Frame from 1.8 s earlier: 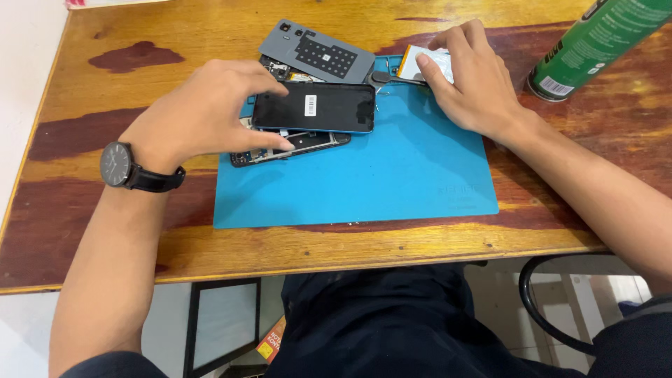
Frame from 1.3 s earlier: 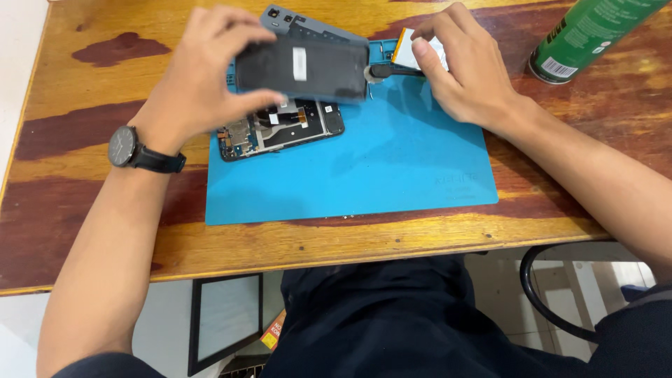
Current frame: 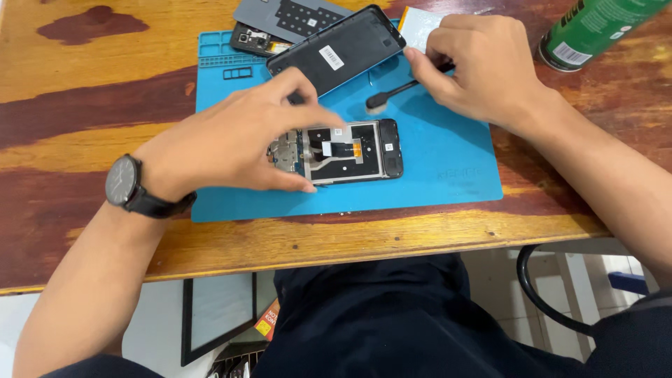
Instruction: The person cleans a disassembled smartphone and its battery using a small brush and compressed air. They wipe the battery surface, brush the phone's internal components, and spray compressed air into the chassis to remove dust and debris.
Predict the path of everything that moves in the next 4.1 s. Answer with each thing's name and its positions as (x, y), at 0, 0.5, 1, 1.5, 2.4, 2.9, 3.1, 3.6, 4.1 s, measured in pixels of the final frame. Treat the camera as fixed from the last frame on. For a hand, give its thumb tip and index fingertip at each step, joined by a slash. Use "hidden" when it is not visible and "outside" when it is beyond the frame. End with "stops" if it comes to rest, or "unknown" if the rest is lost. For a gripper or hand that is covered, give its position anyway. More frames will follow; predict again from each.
small black brush: (413, 83) (413, 67) stops
green spray can with red straw: (598, 26) (598, 26) (598, 26) (519, 24) (470, 95) (464, 96) (468, 88) (541, 31) (540, 31)
left hand: (300, 193)/(337, 127) (310, 202)/(323, 146) (312, 204)/(325, 133) (315, 160)/(306, 138) (300, 169)/(308, 143) (301, 171)/(308, 142) (302, 171)/(309, 143) (302, 171)/(311, 143) (307, 174)/(312, 143)
right hand: (409, 55)/(440, 64) (499, 14)/(507, 5) (529, 8)/(525, 13) (498, 20)/(486, 19) (433, 109)/(447, 74) (426, 115)/(442, 78) (427, 104)/(442, 69) (516, 36)/(521, 53) (525, 22)/(528, 46)

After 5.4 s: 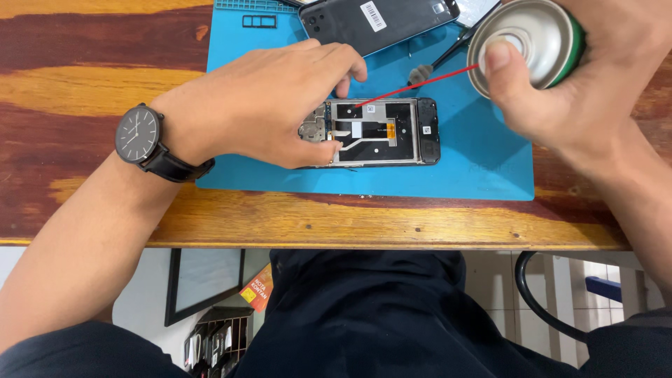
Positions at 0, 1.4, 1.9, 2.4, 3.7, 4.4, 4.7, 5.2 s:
small black brush: (458, 44) (458, 44) (458, 44) (458, 44) (459, 108) (445, 105) (444, 107) (454, 106)
green spray can with red straw: (533, 44) (661, 33) stops
left hand: (330, 148)/(358, 80) (330, 151)/(365, 82) (330, 153)/(361, 95) (327, 153)/(359, 100) (326, 153)/(354, 99) (329, 155)/(353, 118) (328, 154)/(347, 117) (330, 158)/(331, 124)

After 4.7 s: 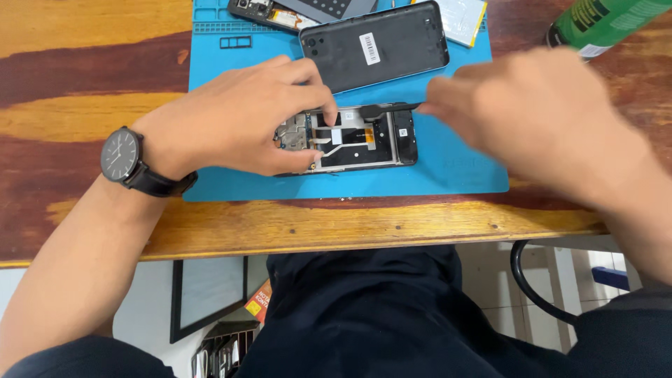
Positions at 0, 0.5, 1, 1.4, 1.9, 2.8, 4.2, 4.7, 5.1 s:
small black brush: (418, 106) (428, 104) (374, 118) (390, 113) (368, 110) (368, 149) (426, 108) (430, 112) (422, 91)
left hand: (309, 160)/(325, 123) (312, 163)/(311, 131) (316, 157)/(304, 128) (314, 157)/(303, 131) (311, 158)/(297, 128) stops
right hand: (435, 111)/(453, 96) (436, 115)/(461, 101) (386, 125)/(404, 114) (388, 118)/(394, 105) (387, 122)/(394, 111) (373, 151)/(411, 136) (442, 116)/(470, 84) (449, 117)/(486, 97) (442, 95)/(472, 71)

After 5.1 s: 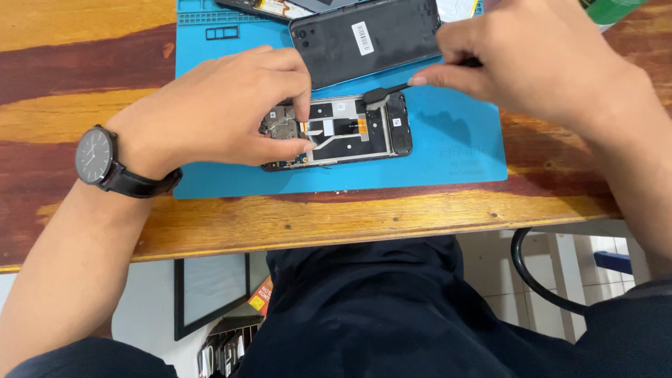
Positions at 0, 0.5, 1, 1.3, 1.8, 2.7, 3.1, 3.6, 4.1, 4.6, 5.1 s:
small black brush: (415, 82) (413, 87) (403, 89) (413, 85) (365, 99) (404, 89) (385, 88) (397, 87) (358, 104) (411, 79) (410, 85)
left hand: (306, 149)/(291, 119) (304, 152)/(293, 122) (305, 156)/(292, 126) (305, 157)/(294, 123) (305, 159)/(294, 123) (302, 160)/(291, 125) (302, 160)/(286, 124) (301, 160)/(288, 125) (301, 165)/(289, 128) (308, 157)/(337, 108) (311, 156)/(327, 106)
right hand: (435, 86)/(466, 61) (416, 92)/(449, 71) (410, 87)/(447, 71) (426, 89)/(459, 70) (382, 105)/(420, 92) (417, 93)/(455, 85) (401, 91)/(439, 77) (389, 92)/(432, 81) (361, 102)/(398, 89) (423, 81)/(466, 63) (415, 87)/(454, 69)

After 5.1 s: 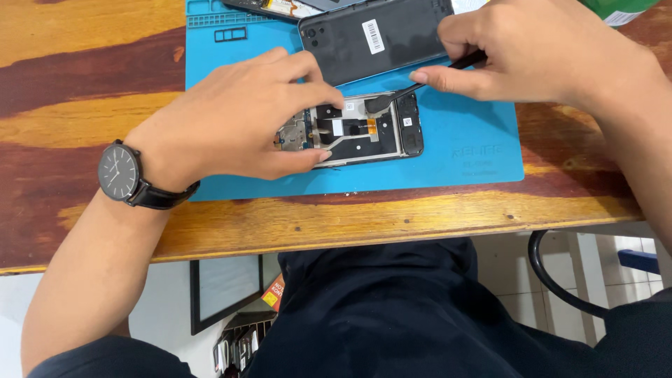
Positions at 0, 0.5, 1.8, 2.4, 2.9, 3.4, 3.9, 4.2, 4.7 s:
small black brush: (422, 82) (422, 84) (369, 110) (391, 97) (369, 116) (430, 104) (425, 82) (429, 122) (421, 119)
left hand: (320, 157)/(336, 106) (320, 156)/(334, 107) (323, 144)/(322, 87) (322, 149)/(328, 86) (324, 152)/(330, 86) (320, 153)/(324, 87) stops
right hand: (428, 84)/(468, 64) (428, 84)/(466, 66) (434, 120)/(396, 102) (418, 111)/(386, 84) (418, 132)/(381, 98) (443, 111)/(418, 92) (446, 90)/(478, 76) (447, 108)/(488, 100) (421, 126)/(458, 104)

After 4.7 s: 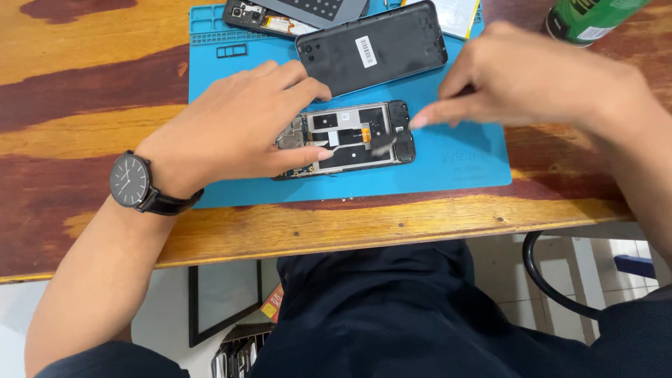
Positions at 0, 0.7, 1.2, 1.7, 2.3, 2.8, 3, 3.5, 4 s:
small black brush: (415, 125) (402, 129) (362, 146) (373, 146) (382, 140) (399, 140) (411, 110) (417, 124) (415, 124)
left hand: (322, 157)/(323, 99) (319, 143)/(324, 98) (309, 143)/(315, 102) (309, 145)/(315, 101) (314, 149)/(319, 99) stops
right hand: (414, 131)/(449, 111) (405, 131)/(439, 119) (375, 144)/(408, 136) (377, 146)/(409, 135) (384, 144)/(415, 122) (403, 143)/(440, 120) (415, 117)/(453, 94) (423, 127)/(460, 102) (421, 120)/(458, 101)

